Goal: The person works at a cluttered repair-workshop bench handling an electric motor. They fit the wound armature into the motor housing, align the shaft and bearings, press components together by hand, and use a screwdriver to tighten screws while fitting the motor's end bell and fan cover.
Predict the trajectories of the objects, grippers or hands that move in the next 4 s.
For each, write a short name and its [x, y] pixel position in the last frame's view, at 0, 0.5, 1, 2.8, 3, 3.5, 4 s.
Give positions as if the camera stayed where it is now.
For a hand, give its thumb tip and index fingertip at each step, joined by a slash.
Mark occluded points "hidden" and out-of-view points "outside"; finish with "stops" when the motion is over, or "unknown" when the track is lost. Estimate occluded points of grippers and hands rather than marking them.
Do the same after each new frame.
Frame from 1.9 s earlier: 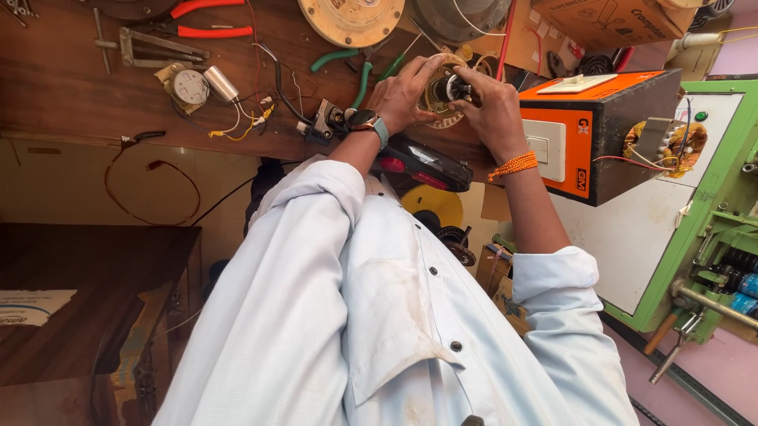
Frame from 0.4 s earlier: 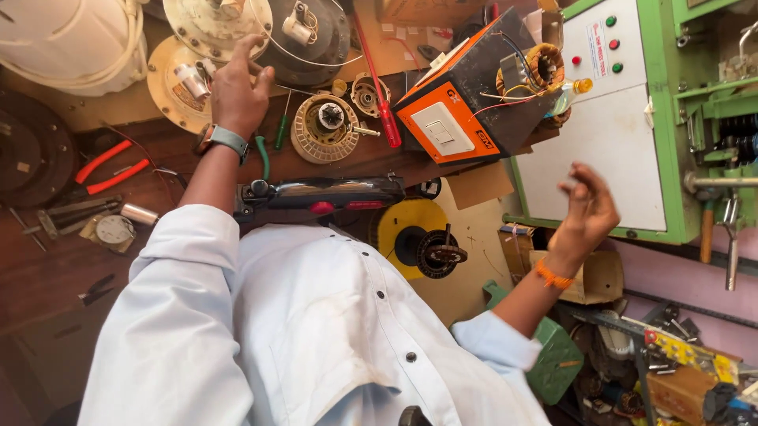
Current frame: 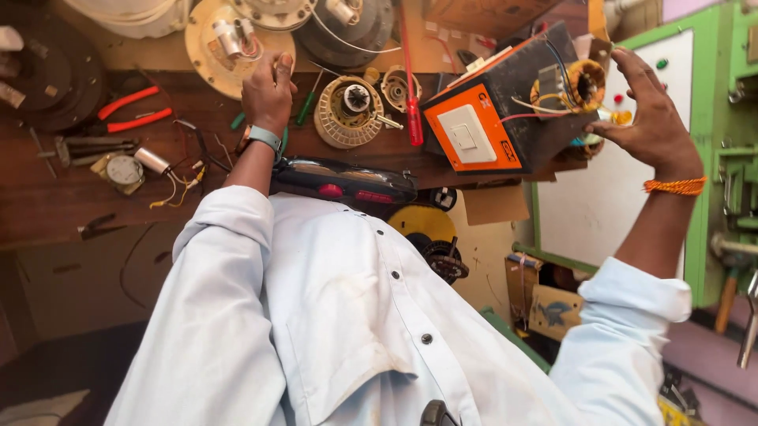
wound motor stator with lead wires: [567, 88] [577, 87] [597, 86] [428, 101] [411, 105] [373, 91] [364, 89]
left hand: [288, 47]/[287, 53] [259, 83]/[279, 98] [321, 96]/[330, 102] [332, 107]/[324, 108] [333, 104]/[328, 104] [299, 75]/[311, 99] [250, 78]/[294, 98]
right hand: [584, 127]/[613, 51] [569, 119]/[598, 66] [631, 126]/[595, 82] [436, 109]/[472, 79] [408, 116]/[444, 70] [362, 114]/[379, 59] [351, 116]/[366, 56]

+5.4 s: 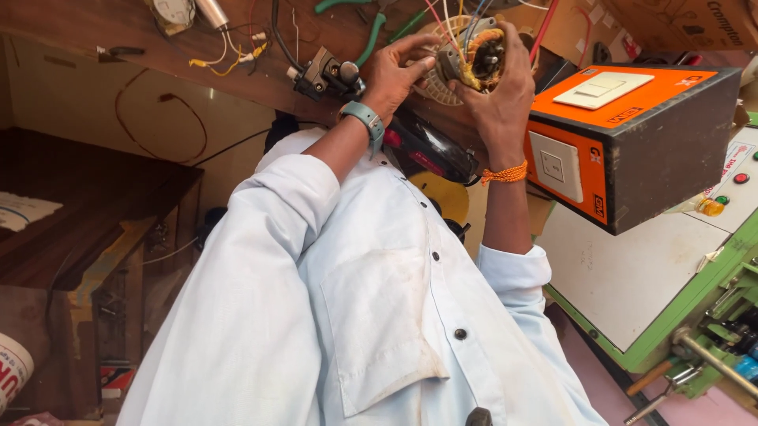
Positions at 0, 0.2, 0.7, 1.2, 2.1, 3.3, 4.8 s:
wound motor stator with lead wires: [476, 57] [477, 58] [480, 57] [483, 55] [480, 52] [486, 54] [584, 94]
left hand: [436, 56]/[441, 32] [439, 61]/[435, 20] [439, 59]/[417, 11] [443, 54]/[446, 44] [447, 45]/outside [450, 49]/[454, 20] [495, 147]/[569, 28]
right hand: [449, 84]/[503, 22] [453, 85]/[499, 24] [451, 87]/[509, 25] [449, 96]/[522, 16] [454, 87]/outside [452, 78]/[519, 24] [530, 149]/[626, 39]

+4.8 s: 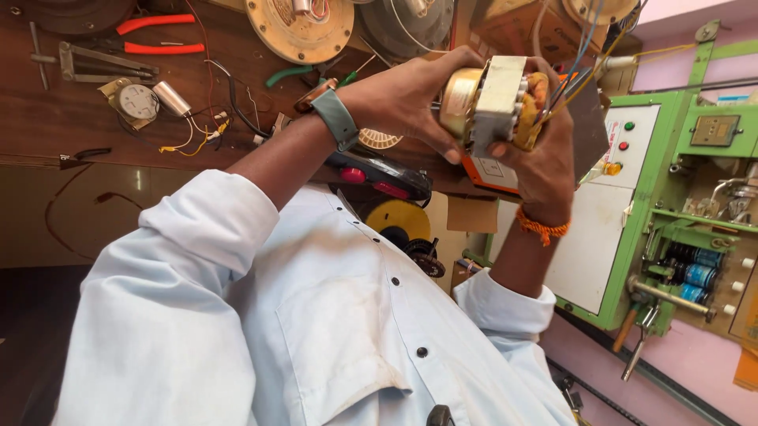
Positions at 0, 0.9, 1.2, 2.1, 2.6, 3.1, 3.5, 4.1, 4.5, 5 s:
wound motor stator with lead wires: [507, 104] [514, 110] [528, 94] [523, 98] [544, 98] [485, 117] [506, 97] [496, 83] [506, 38] outside
brass-coloured motor end housing with rotor and shaft: [462, 102] [467, 112] [481, 99] [486, 90] [509, 92] [449, 104] [464, 77] [451, 65] [459, 30] outside
left hand: [453, 159]/[480, 63] [473, 174]/[504, 76] [472, 154]/[515, 59] [466, 149]/[494, 67] [491, 146]/[527, 65] [440, 91]/[434, 87] [475, 137]/[460, 30] [463, 91]/[437, 31] [475, 23]/[482, 10] outside
right hand: [486, 149]/[522, 63] [484, 162]/[537, 76] [478, 146]/[559, 61] [485, 140]/[546, 70] [511, 152]/[560, 95] [490, 138]/[477, 97] [502, 132]/[499, 72] [498, 111]/[496, 51] [534, 46]/[497, 16] outside

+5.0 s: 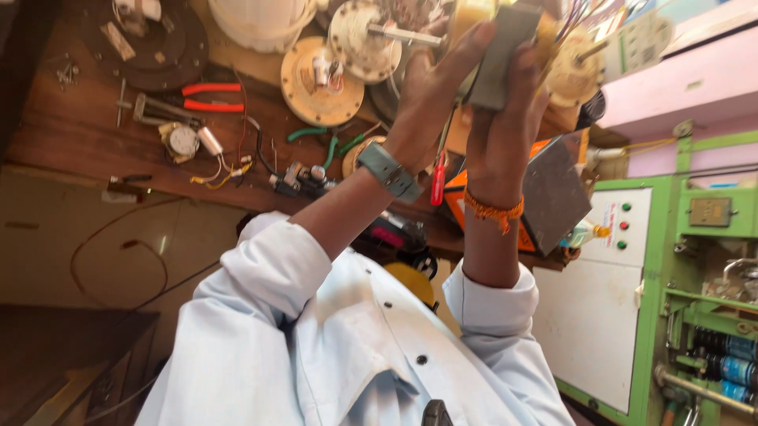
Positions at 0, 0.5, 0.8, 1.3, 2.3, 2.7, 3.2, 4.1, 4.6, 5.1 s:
wound motor stator with lead wires: [512, 53] [523, 91] [563, 90] [501, 84] [472, 104] [480, 160] [471, 147] [452, 143] [452, 137] [435, 106]
brass-coloured motor end housing with rotor and shaft: [467, 33] [496, 53] [525, 57] [460, 66] hidden hidden hidden [492, 141] [494, 140] [478, 111]
left hand: [473, 45]/[469, 47] [508, 105]/[501, 1] [537, 123]/outside [466, 85]/[450, 65] [469, 123]/[446, 71] [465, 190]/[483, 103] [473, 177]/[466, 100] [459, 158]/[444, 117] [460, 159]/[449, 102] [442, 136]/[440, 69]
right hand: [528, 68]/[513, 50] [519, 123]/[533, 75] [547, 132]/[554, 85] [496, 92]/[519, 63] [509, 143]/[539, 92] [519, 184]/[469, 136] [499, 174]/[474, 131] [511, 174]/[490, 109] [480, 179]/[496, 108] [453, 149]/[494, 73]

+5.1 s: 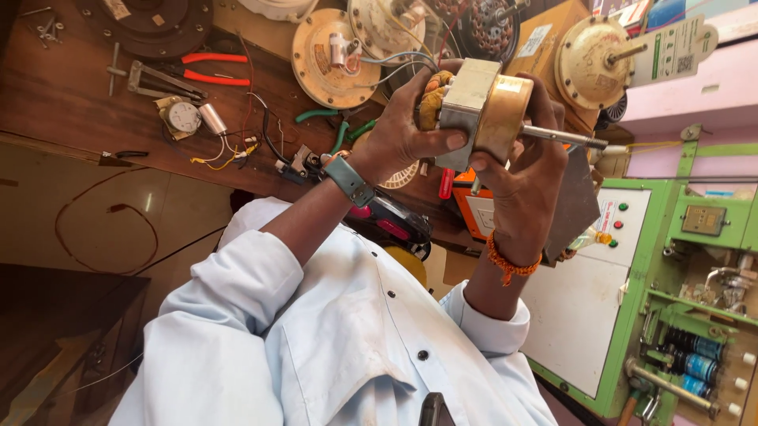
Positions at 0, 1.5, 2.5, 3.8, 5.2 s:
wound motor stator with lead wires: [458, 109] [421, 159] [444, 126] [500, 94] [498, 73]
brass-coloured motor end housing with rotor and shaft: [503, 120] [465, 162] [485, 122] [554, 94] [539, 45]
left hand: [463, 144]/[466, 65] [422, 171]/[452, 118] [454, 149]/[452, 92] [518, 141]/[506, 51] [488, 84]/[503, 46]
right hand: [476, 163]/[524, 79] [466, 205]/[484, 121] [478, 167]/[515, 90] [537, 153]/[576, 50] [629, 273]/[594, 208]

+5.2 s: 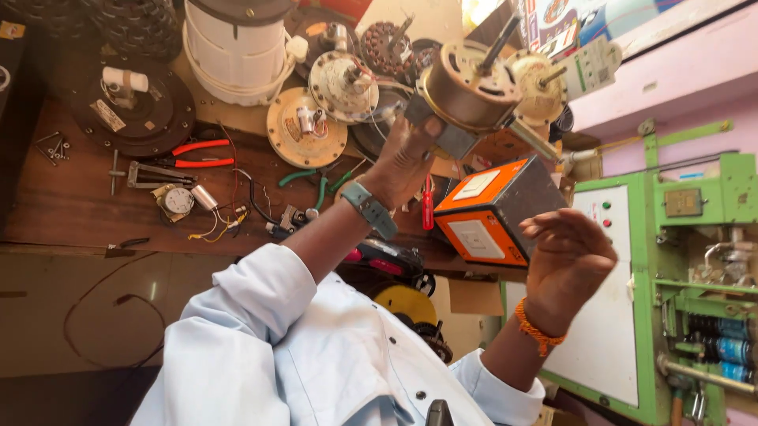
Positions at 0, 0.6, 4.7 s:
wound motor stator with lead wires: [444, 116] [457, 107] hidden
brass-coloured motor end housing with rotor and shaft: [471, 88] [493, 73] hidden
left hand: [434, 127]/[446, 93] [455, 123]/[453, 54] [262, 121]/[254, 124]
right hand: [602, 267]/[558, 214] [552, 245]/[533, 227] [440, 228]/[427, 222]

